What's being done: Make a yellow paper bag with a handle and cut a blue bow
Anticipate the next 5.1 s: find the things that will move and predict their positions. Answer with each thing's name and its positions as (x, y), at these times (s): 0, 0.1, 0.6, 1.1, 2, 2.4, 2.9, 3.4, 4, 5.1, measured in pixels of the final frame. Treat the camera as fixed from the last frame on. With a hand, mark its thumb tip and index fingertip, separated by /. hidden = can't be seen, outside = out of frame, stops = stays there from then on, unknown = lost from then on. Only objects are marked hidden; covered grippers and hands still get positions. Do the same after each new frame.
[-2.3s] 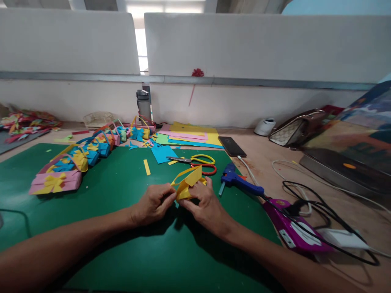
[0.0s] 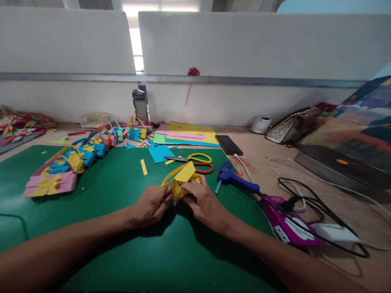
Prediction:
yellow paper bag with handle: (183, 181) (183, 182) (188, 179) (189, 187) (186, 188) (180, 192) (178, 192) (180, 189) (179, 185) (172, 182)
left hand: (171, 195)/(172, 200) (173, 199)/(172, 202) (174, 200)/(171, 199) (175, 200)/(173, 202) (170, 204)/(169, 208) (166, 209)/(163, 216) (164, 208)/(158, 215) (167, 202)/(163, 209) (164, 190)/(167, 187) (173, 197)/(168, 199)
right hand: (184, 195)/(178, 197) (184, 195)/(179, 197) (189, 193)/(182, 196) (190, 203)/(180, 207) (187, 200)/(182, 206) (195, 201)/(183, 203) (194, 198)/(185, 202) (186, 195)/(186, 203) (192, 188)/(187, 190) (190, 185)/(189, 187)

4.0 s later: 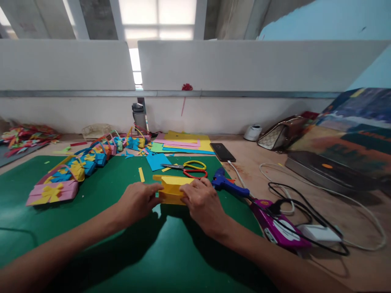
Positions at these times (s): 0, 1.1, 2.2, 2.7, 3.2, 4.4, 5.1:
yellow paper bag with handle: (173, 190) (166, 188) (164, 189) (164, 190) (163, 192) (165, 197) (162, 194)
left hand: (159, 196)/(162, 192) (167, 202)/(162, 204) (173, 204)/(174, 215) (173, 204)/(177, 211) (170, 207)/(172, 211) (163, 203)/(175, 196) (160, 205)/(176, 198)
right hand: (185, 192)/(181, 195) (182, 190)/(182, 191) (180, 192)/(179, 203) (178, 195)/(175, 204) (176, 200)/(171, 206) (179, 196)/(174, 204) (171, 209)/(172, 200)

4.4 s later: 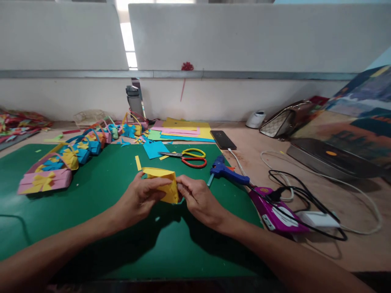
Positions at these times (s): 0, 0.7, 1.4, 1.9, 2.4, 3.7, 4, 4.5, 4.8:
yellow paper bag with handle: (162, 185) (160, 182) (162, 186) (165, 187) (166, 181) (170, 181) (174, 177) stops
left hand: (160, 191)/(173, 184) (157, 193)/(174, 186) (159, 192)/(178, 184) (163, 190)/(171, 182) (160, 185)/(164, 175) (146, 169)/(155, 168) (144, 165)/(152, 169) (145, 167)/(145, 167) (137, 160)/(144, 169)
right hand: (177, 184)/(172, 192) (169, 197)/(170, 188) (173, 192)/(170, 176) (171, 192)/(167, 183) (176, 184)/(180, 190) (185, 182)/(193, 185) (194, 182)/(191, 190) (194, 184)/(190, 192) (188, 183)/(188, 189)

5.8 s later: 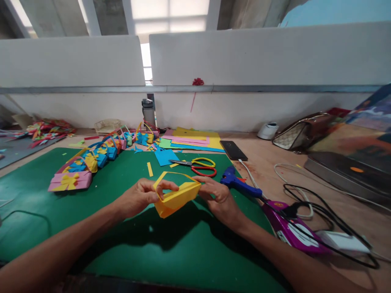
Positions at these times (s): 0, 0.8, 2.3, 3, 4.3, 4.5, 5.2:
left hand: (162, 197)/(162, 201) (179, 214)/(176, 222) (178, 219)/(176, 224) (174, 219)/(175, 222) (171, 226)/(173, 229) stops
right hand: (200, 190)/(191, 194) (176, 213)/(186, 223) (175, 212)/(185, 220) (177, 217)/(191, 222) (180, 220)/(185, 221) (179, 222)/(184, 221) (183, 222)/(182, 222)

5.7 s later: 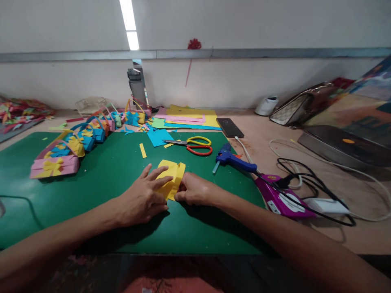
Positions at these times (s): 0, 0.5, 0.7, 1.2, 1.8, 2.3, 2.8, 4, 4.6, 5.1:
yellow paper bag with handle: (170, 179) (170, 178) (171, 181) (175, 176) (179, 181) (174, 178) (177, 178) (182, 177) stops
left hand: (167, 203)/(167, 205) (167, 177)/(174, 169) (171, 179)/(176, 173) (169, 179)/(176, 165) (168, 176)/(174, 178) (165, 166)/(170, 167) (154, 159)/(157, 155) (171, 178)/(174, 180) (172, 178)/(178, 178) (177, 180)/(181, 181)
right hand: (178, 197)/(178, 199) (188, 190)/(186, 194) (191, 172)/(186, 166) (194, 162)/(190, 160) (198, 153)/(196, 148) (188, 178)/(182, 162) (189, 174)/(182, 165) (188, 173)/(182, 171) (191, 172)/(183, 174) (191, 172)/(183, 167)

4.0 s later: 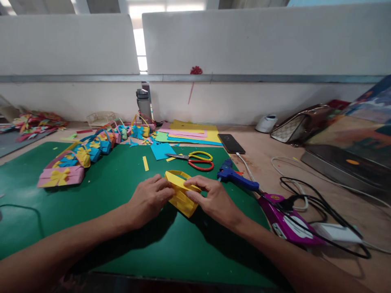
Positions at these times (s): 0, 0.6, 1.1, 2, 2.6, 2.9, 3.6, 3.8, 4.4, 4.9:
yellow paper bag with handle: (182, 193) (184, 193) (184, 193) (183, 195) (180, 200) (180, 197) (179, 199) (179, 198) (178, 198) (173, 203)
left hand: (171, 193)/(174, 195) (172, 193)/(178, 194) (177, 196)/(181, 197) (174, 196)/(178, 198) (164, 189)/(164, 177) (168, 185)/(172, 185) (171, 188)/(173, 192) (170, 190)/(174, 192) (163, 206)/(176, 195) (182, 217)/(185, 216)
right hand: (188, 189)/(182, 187) (191, 189)/(183, 190) (191, 189)/(183, 183) (191, 190)/(184, 183) (194, 190)/(186, 192) (198, 191)/(184, 189) (192, 196)/(184, 197) (191, 200)/(182, 199) (187, 200)/(176, 192) (178, 200)/(171, 191)

